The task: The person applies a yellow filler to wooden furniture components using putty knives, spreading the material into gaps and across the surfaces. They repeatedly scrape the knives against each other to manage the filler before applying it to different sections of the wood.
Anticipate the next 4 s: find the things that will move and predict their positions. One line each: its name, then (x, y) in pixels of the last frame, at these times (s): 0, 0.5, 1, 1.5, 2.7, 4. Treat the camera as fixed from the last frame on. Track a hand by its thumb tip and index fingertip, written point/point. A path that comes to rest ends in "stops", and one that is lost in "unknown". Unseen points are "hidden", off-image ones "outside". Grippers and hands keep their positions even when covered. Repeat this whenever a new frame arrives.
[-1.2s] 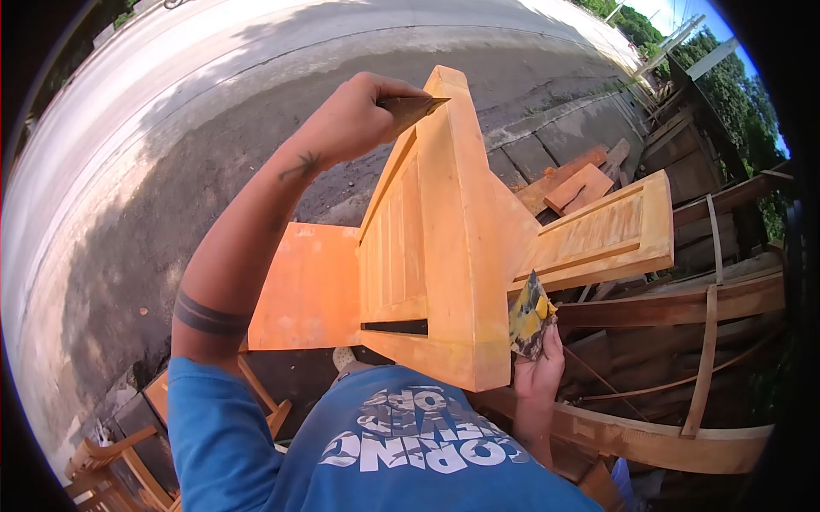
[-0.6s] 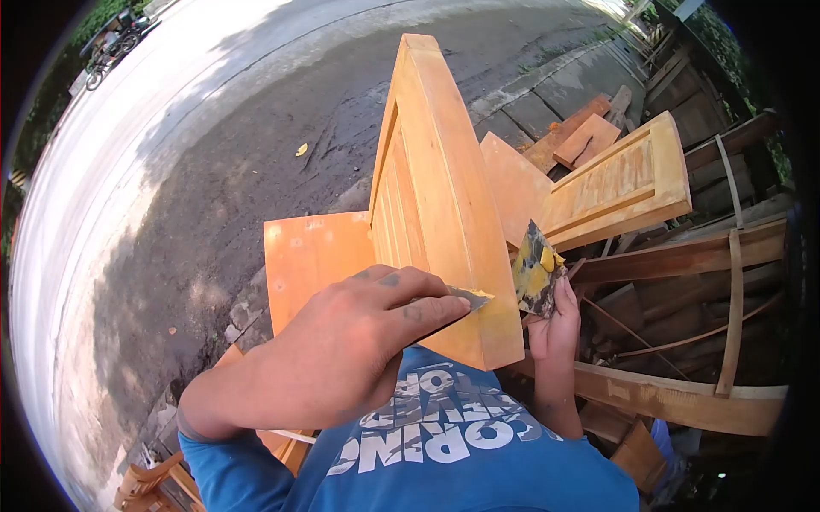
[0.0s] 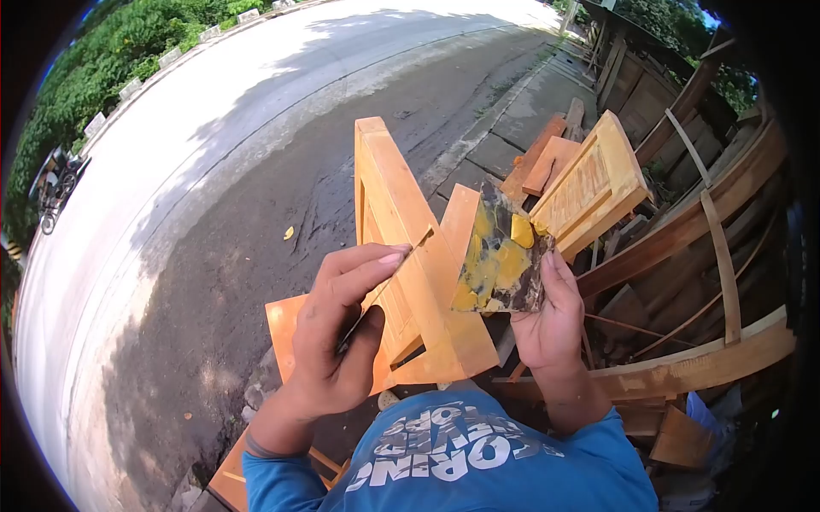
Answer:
dark metal scraper blade: (391, 282) (354, 285) (282, 302) (242, 299) (334, 428) (305, 443)
metal scraper plate with yellow filler: (504, 256) (472, 230) (434, 234) (409, 272) (242, 348) (235, 421)
left hand: (365, 319)/(392, 271) (346, 328)/(363, 305) (286, 344)/(264, 296) (218, 313)/(205, 283) (300, 407)/(301, 376) (263, 430)/(274, 420)
right hand: (551, 260)/(528, 230) (534, 226)/(502, 190) (502, 219)/(468, 189) (472, 231)/(423, 210) (263, 319)/(245, 307) (403, 181)/(398, 194)

